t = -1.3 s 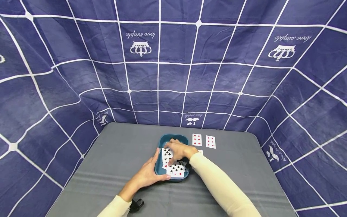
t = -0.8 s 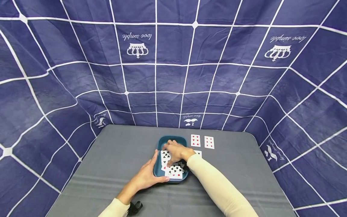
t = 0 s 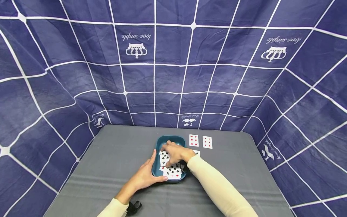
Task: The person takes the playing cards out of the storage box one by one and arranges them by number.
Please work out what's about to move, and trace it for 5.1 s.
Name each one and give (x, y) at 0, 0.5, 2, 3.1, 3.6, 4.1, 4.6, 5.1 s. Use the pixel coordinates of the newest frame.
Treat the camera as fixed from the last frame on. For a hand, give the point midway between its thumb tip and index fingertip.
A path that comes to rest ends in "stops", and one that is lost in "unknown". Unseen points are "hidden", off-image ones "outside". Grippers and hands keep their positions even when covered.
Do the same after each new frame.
seven of clubs playing card: (164, 158) (165, 157) (168, 156) (180, 152) (189, 151) (200, 154) (208, 157) (208, 158)
right hand: (161, 161) (162, 160) (161, 159) (177, 156) (187, 155) (198, 158) (206, 162) (207, 162)

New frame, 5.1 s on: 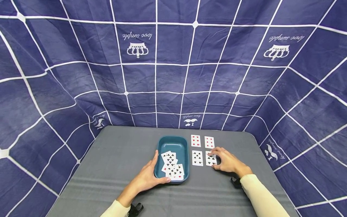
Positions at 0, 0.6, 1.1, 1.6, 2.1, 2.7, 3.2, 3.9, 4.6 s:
right hand: (209, 163) (211, 164) (211, 163) (208, 159) (200, 157) (184, 154) (172, 156) (165, 160) (163, 161)

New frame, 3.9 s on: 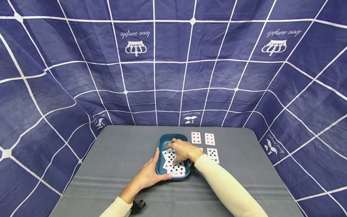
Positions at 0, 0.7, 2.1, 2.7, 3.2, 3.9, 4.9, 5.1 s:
eight of clubs playing card: (172, 157) (170, 155) (171, 156) (169, 155) (170, 153) (176, 154) (195, 162) (198, 166)
right hand: (166, 157) (164, 159) (164, 161) (163, 159) (164, 156) (169, 156) (190, 168) (193, 171)

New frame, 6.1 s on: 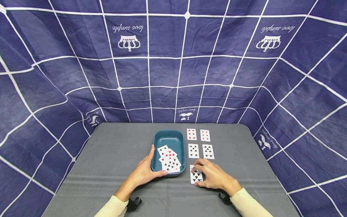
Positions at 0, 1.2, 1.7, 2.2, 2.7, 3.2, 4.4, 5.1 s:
eight of spades playing card: (171, 165) (171, 165) (171, 165) (171, 165) (171, 165) (170, 165) (168, 156) (168, 155)
right hand: (191, 181) (190, 175) (185, 163) (174, 159) (166, 166) (166, 169) (161, 157) (161, 152)

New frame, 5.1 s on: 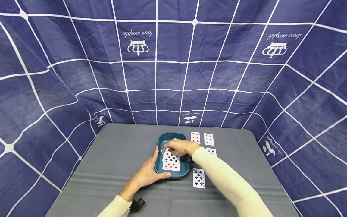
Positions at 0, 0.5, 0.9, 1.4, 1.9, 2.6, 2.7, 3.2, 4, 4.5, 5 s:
eight of spades playing card: (171, 157) (171, 153) (172, 149) (172, 146) (175, 146) (188, 149) (190, 150) (202, 160) (216, 175) stops
right hand: (165, 154) (166, 148) (169, 144) (169, 147) (173, 147) (185, 151) (187, 152) (199, 162) (213, 179) stops

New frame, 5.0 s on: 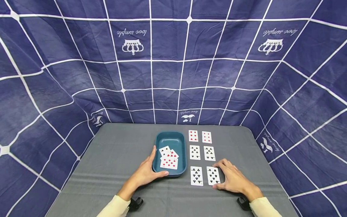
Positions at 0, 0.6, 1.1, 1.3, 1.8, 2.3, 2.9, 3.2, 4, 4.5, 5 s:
nine of diamonds playing card: (169, 163) (169, 163) (169, 163) (169, 163) (169, 163) (169, 163) (169, 163) (168, 161) (170, 151) (172, 147) (181, 145)
right hand: (212, 179) (206, 171) (187, 161) (177, 161) (162, 162) (160, 167) (162, 167) (163, 166) (162, 154) (165, 149) (174, 145)

